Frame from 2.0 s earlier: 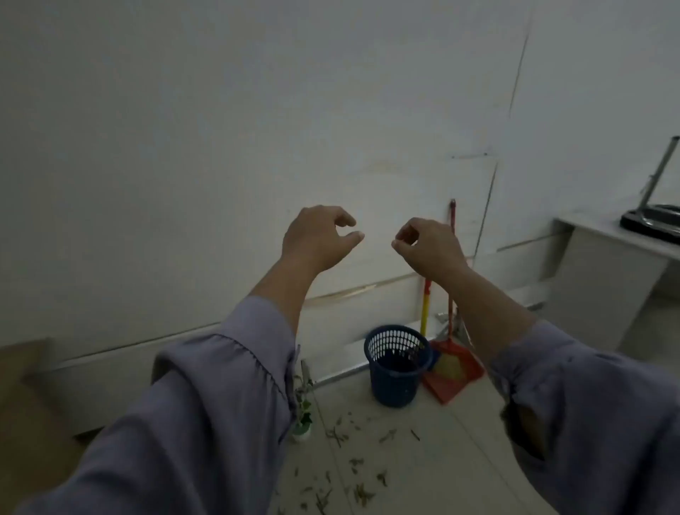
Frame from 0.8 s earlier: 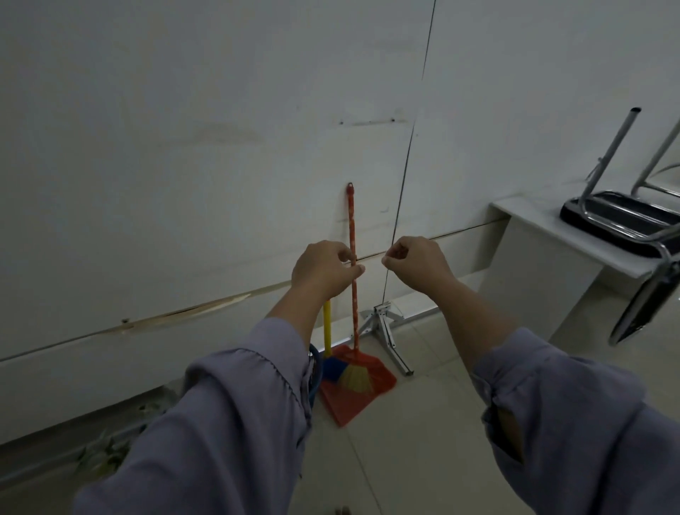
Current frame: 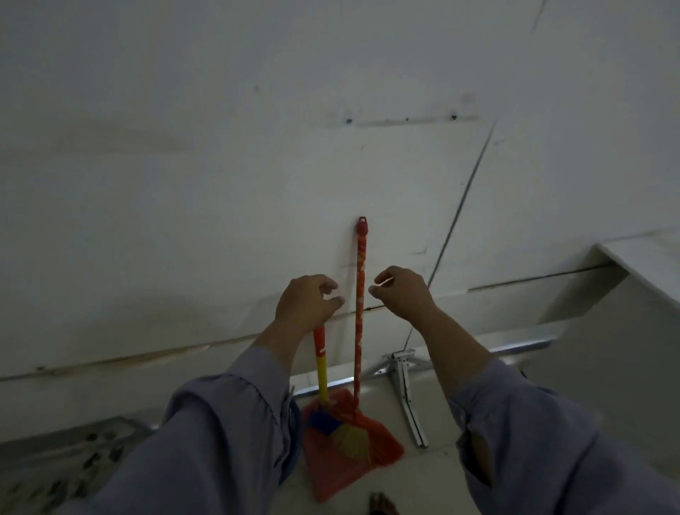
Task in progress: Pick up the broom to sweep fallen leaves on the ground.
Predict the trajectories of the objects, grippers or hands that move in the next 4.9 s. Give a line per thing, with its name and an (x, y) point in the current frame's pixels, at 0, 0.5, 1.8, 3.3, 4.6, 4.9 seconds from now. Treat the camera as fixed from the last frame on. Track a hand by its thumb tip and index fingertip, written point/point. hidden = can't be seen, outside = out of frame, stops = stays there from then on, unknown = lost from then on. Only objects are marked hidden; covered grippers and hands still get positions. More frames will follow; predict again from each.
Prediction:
orange-handled broom: (358, 342) (355, 338) (348, 390) outside outside outside
dry fallen leaves: (48, 491) (48, 491) (48, 491) (48, 491) outside outside
left hand: (345, 297)/(335, 283) (344, 301)/(334, 295) outside unknown
right hand: (370, 286)/(378, 281) (355, 282)/(358, 277) (376, 463)/(361, 455) unknown

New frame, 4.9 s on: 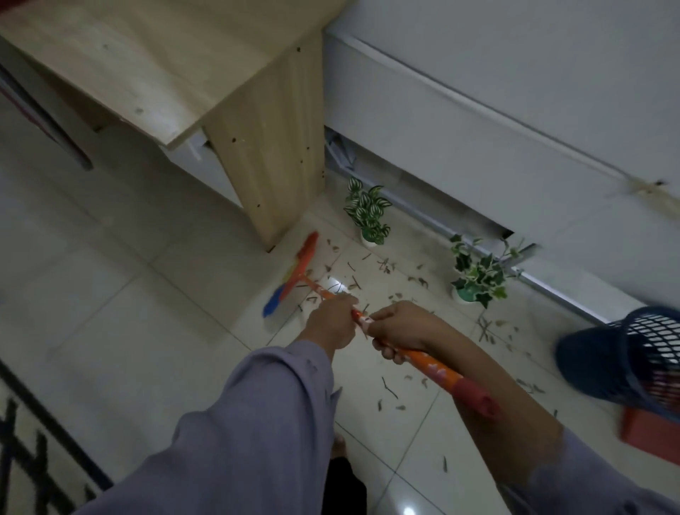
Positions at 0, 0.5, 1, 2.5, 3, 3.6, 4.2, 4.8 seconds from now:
orange-handled broom: (359, 316) (393, 342) (415, 357) (496, 391) (520, 440) (562, 511) outside outside
dry fallen leaves: (398, 289) (430, 317) (451, 332) (474, 367) (511, 401) (559, 467) (524, 474) (548, 485)
left hand: (347, 320)/(357, 297) (385, 347)/(391, 325) (406, 366)/(407, 333) (470, 397)/(491, 364) (493, 442)/(505, 402) (536, 511)/(525, 453) outside/(487, 492) outside
right hand: (369, 327)/(362, 333) (405, 355)/(399, 359) (431, 377)/(422, 379) (505, 407)/(507, 416) (549, 473)/(547, 482) outside outside outside

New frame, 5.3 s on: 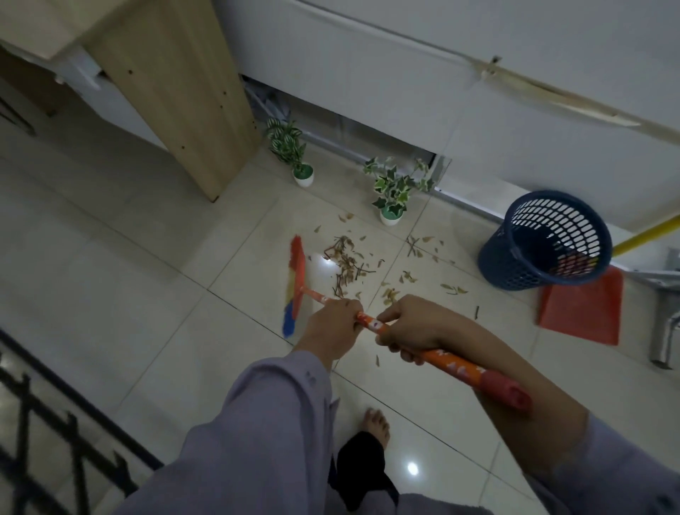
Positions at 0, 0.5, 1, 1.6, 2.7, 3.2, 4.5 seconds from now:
orange-handled broom: (368, 322) (369, 287) (348, 256) (377, 306) (366, 294) (378, 291) (351, 233)
dry fallen leaves: (359, 268) (354, 243) (352, 231) (372, 259) (369, 252) (374, 253) (356, 220)
left hand: (362, 316)/(359, 317) (367, 290)/(370, 283) (341, 264)/(352, 249) (368, 313)/(380, 297) (359, 294)/(358, 291) (370, 294)/(372, 286) (350, 237)/(352, 230)
right hand: (379, 336)/(376, 332) (376, 297)/(371, 300) (347, 261)/(345, 264) (379, 313)/(376, 320) (367, 297)/(364, 303) (379, 296)/(378, 303) (349, 234)/(347, 237)

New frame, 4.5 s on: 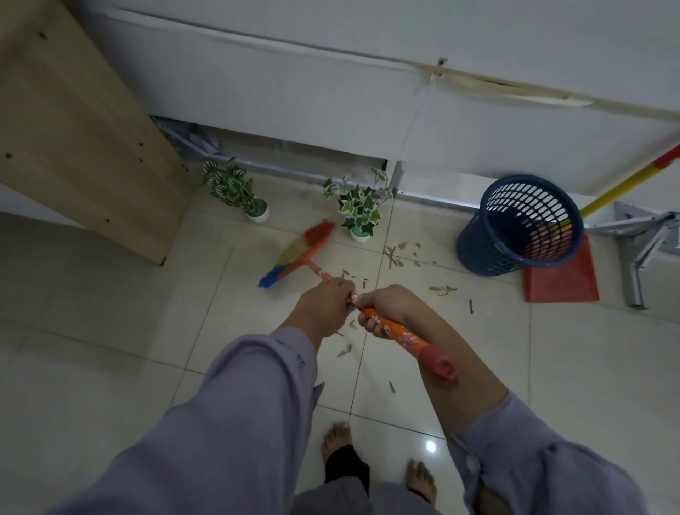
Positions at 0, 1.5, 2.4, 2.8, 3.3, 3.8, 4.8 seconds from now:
orange-handled broom: (355, 299) (442, 423) (532, 501) outside (652, 433) (556, 325) (577, 401)
dry fallen leaves: (356, 282) (417, 366) (475, 428) (492, 418) (517, 393) (445, 312) (463, 351)
left hand: (352, 301)/(350, 289) (438, 417)/(424, 400) (515, 483)/(499, 463) (558, 505)/(540, 490) (618, 416)/(606, 401) (539, 319)/(537, 308) (550, 387)/(544, 378)
right hand: (357, 307)/(357, 313) (463, 444)/(474, 461) outside outside outside (573, 334)/(568, 340) (596, 414)/(598, 424)

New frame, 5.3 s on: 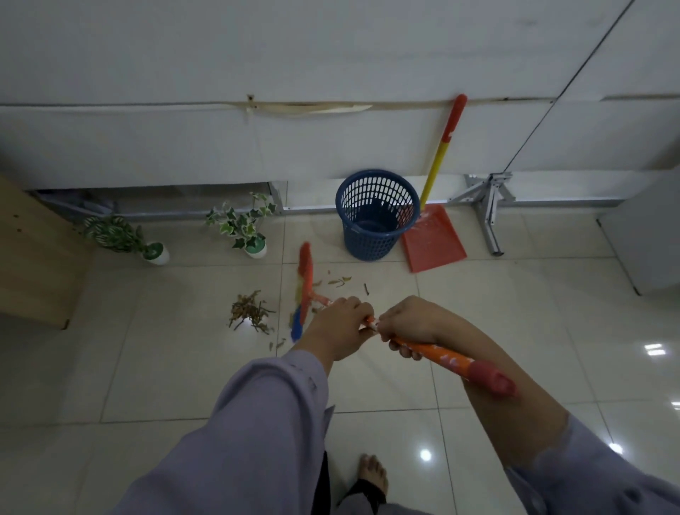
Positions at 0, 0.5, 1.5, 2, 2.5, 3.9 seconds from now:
orange-handled broom: (372, 324) (413, 310) (325, 312) (303, 351) (313, 389) (347, 318)
dry fallen leaves: (263, 311) (283, 313) (257, 306) (232, 327) (243, 351) (276, 306)
left hand: (374, 326)/(369, 317) (417, 348)/(418, 334) (328, 346)/(332, 339) (306, 353)/(312, 338) (305, 385)/(312, 374) (342, 326)/(343, 319)
right hand: (383, 334)/(382, 341) (432, 358)/(435, 339) (330, 358)/(337, 336) (308, 366)/(313, 355) (325, 409)/(327, 412) (367, 312)/(369, 309)

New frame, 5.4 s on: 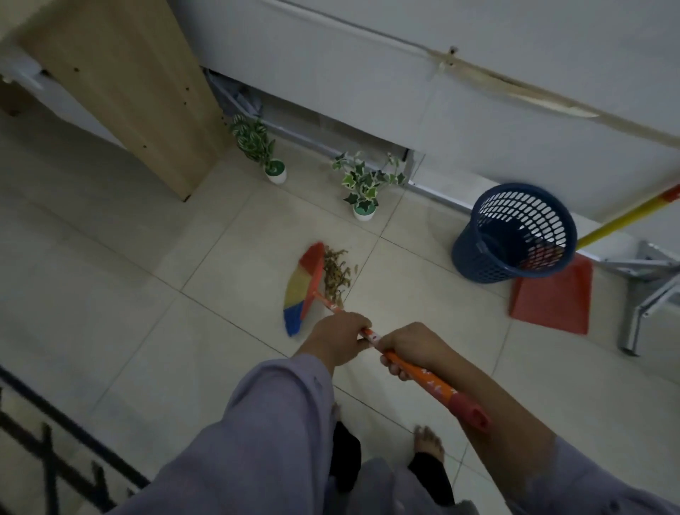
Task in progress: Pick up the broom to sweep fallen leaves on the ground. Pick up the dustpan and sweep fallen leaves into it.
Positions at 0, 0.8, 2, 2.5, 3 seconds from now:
orange-handled broom: (370, 334) (363, 311) (352, 315) (357, 344) (623, 466)
dry fallen leaves: (336, 274) (327, 268) (302, 289) (308, 306) hidden
left hand: (369, 338)/(368, 323) (340, 309)/(361, 293) (348, 332)/(351, 298) (352, 341)/(359, 319) (536, 343)/(537, 317)
right hand: (377, 350)/(379, 356) (371, 326)/(372, 335) (364, 345)/(368, 342) (371, 370)/(376, 370) (639, 454)/(660, 470)

